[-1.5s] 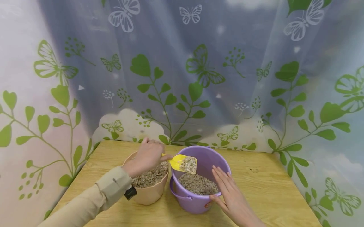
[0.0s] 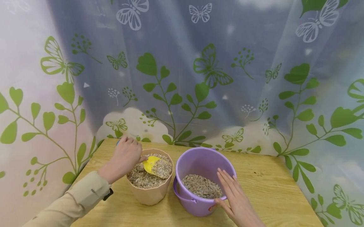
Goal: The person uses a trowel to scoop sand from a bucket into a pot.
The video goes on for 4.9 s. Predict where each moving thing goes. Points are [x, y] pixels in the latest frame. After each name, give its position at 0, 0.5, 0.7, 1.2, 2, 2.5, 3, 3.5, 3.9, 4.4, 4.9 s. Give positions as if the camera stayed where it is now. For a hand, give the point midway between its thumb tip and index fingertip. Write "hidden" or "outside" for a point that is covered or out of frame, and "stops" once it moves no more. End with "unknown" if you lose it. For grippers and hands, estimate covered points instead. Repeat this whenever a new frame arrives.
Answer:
yellow trowel with blue handle tip: [149, 164] [142, 160] [138, 158] [131, 152] [140, 145] [168, 148] [189, 159] [192, 170] [193, 167] [199, 177] [200, 185]
left hand: [144, 155] [138, 151] [134, 149] [127, 143] [133, 141] [159, 143] [184, 149] [192, 154] [198, 160] [200, 161] [201, 172]

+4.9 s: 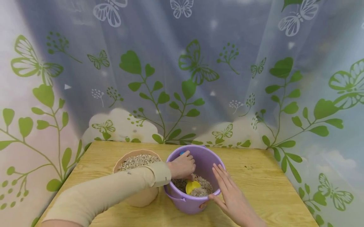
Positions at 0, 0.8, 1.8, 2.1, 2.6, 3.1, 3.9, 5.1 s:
yellow trowel with blue handle tip: [191, 183] [194, 176] [181, 168] [179, 170] [171, 168] [155, 164] [133, 171] [113, 169]
left hand: [191, 171] [187, 165] [172, 162] [170, 163] [162, 162] [145, 158] [126, 164] [109, 159]

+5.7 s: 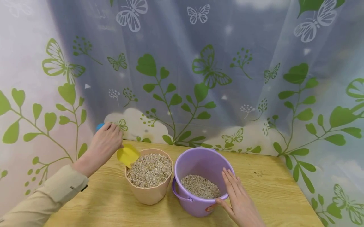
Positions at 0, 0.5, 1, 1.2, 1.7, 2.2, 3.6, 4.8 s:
yellow trowel with blue handle tip: [123, 151] [130, 145] [153, 155] [163, 158] [185, 164] [189, 169] [194, 176] [200, 172]
left hand: [123, 139] [124, 139] [146, 151] [154, 153] [178, 154] [184, 152] [198, 159] [194, 160]

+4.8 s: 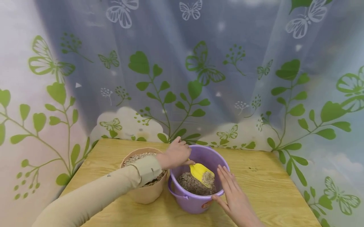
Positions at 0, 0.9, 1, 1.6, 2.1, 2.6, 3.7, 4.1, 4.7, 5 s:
yellow trowel with blue handle tip: [196, 170] [178, 162] [175, 163] [160, 165] [145, 166] [143, 163] [127, 152] [122, 149] [144, 152] [160, 152]
left hand: [190, 158] [170, 157] [167, 157] [152, 161] [137, 162] [136, 157] [124, 147] [119, 140] [137, 145] [152, 146]

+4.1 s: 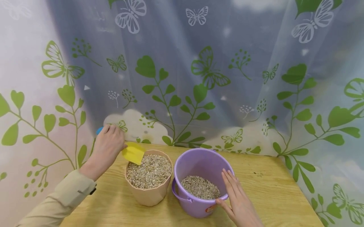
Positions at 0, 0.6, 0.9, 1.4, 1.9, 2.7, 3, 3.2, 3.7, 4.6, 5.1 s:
yellow trowel with blue handle tip: [127, 150] [149, 154] [165, 154] [187, 158] [188, 176] [188, 178] [192, 180] [194, 182] [200, 186] [204, 176] [198, 167]
left hand: [125, 141] [143, 146] [157, 148] [181, 150] [189, 158] [192, 161] [193, 167] [196, 172] [199, 173] [197, 166] [189, 161]

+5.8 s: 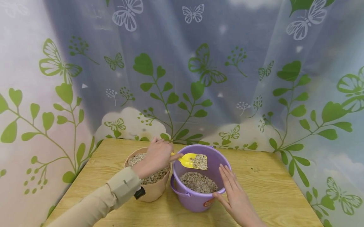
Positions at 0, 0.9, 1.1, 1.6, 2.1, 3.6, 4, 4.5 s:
yellow trowel with blue handle tip: [185, 160] [155, 157] [147, 158] [148, 160] [145, 154] [165, 149] [190, 151] [202, 163]
left hand: [177, 154] [147, 153] [140, 155] [142, 152] [141, 146] [158, 143] [184, 141] [203, 148]

